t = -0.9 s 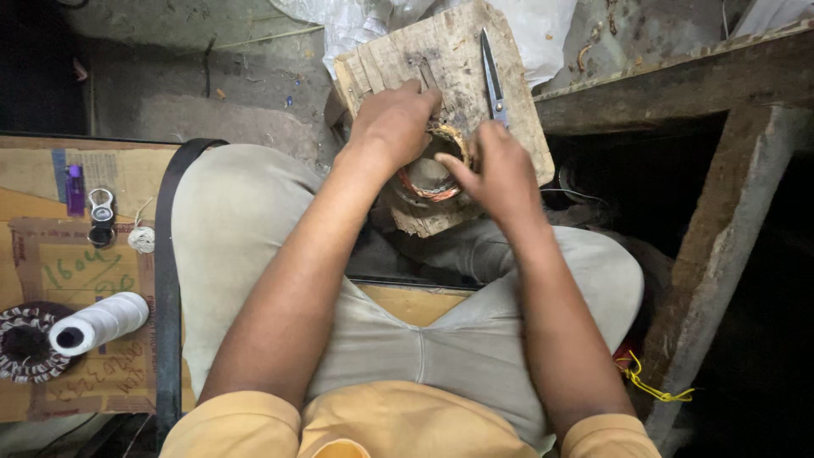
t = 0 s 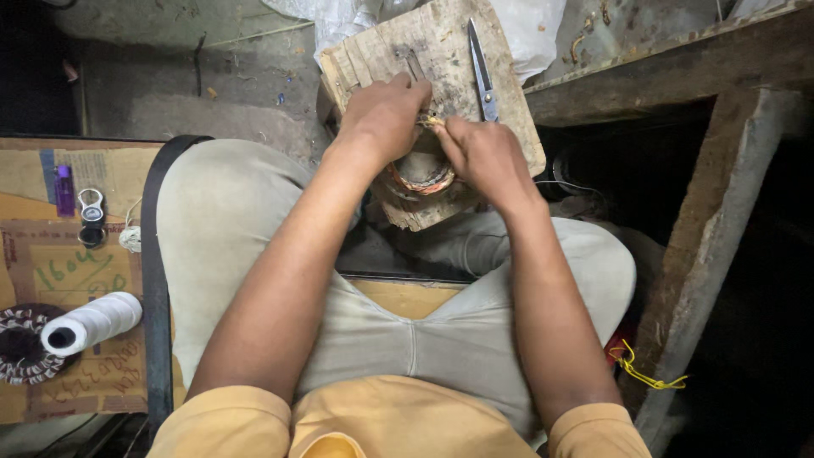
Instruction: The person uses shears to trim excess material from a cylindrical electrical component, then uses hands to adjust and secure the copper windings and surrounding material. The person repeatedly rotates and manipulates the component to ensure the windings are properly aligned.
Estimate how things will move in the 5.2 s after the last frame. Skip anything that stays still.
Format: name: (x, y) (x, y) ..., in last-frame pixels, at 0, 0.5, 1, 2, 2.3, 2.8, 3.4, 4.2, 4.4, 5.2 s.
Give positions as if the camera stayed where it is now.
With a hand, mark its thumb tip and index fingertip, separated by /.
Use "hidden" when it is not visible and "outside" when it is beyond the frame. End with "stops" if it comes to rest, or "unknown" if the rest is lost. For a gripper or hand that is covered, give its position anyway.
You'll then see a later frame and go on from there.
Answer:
ring-shaped stator with copper windings: (421, 158) (421, 158) (421, 158) (419, 154) (424, 137) (425, 130) (426, 135) (428, 135) (433, 143) (439, 121)
scrap bundle of copper wire: (434, 122) (436, 121) (434, 122) (495, 146) (512, 152) hidden hidden hidden hidden hidden
left hand: (413, 125)/(422, 98) (416, 123)/(424, 99) (413, 127)/(423, 96) (432, 120)/(435, 107) (419, 107)/(419, 82) (412, 107)/(422, 70) (417, 95)/(429, 78) (418, 91)/(433, 75) (432, 87)/(441, 68) (430, 90)/(436, 71)
right hand: (437, 129)/(455, 138) (447, 128)/(472, 149) (446, 130)/(470, 135) (484, 128)/(482, 143) (517, 132)/(514, 145) (612, 86)/(562, 85) (470, 111)/(476, 125) (465, 119)/(469, 111) (465, 123)/(471, 110) (502, 92)/(499, 72)

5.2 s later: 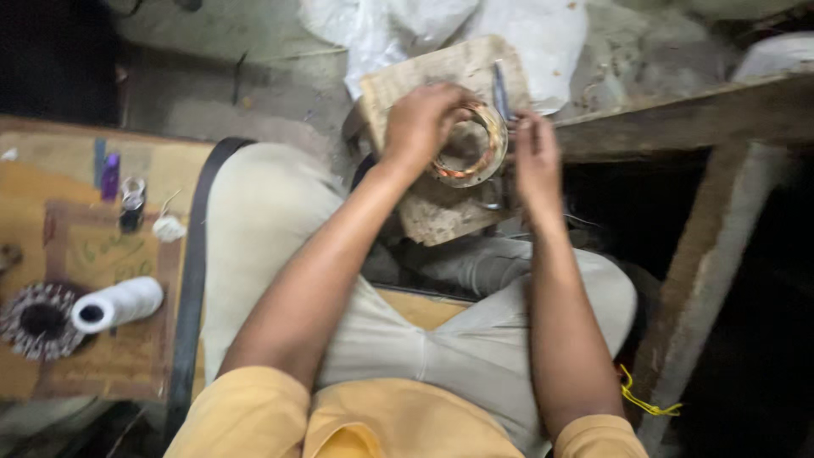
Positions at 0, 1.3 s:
left hand: (461, 117)/(468, 101) (443, 105)/(455, 93)
right hand: (525, 124)/(522, 108) (445, 191)/(505, 114)

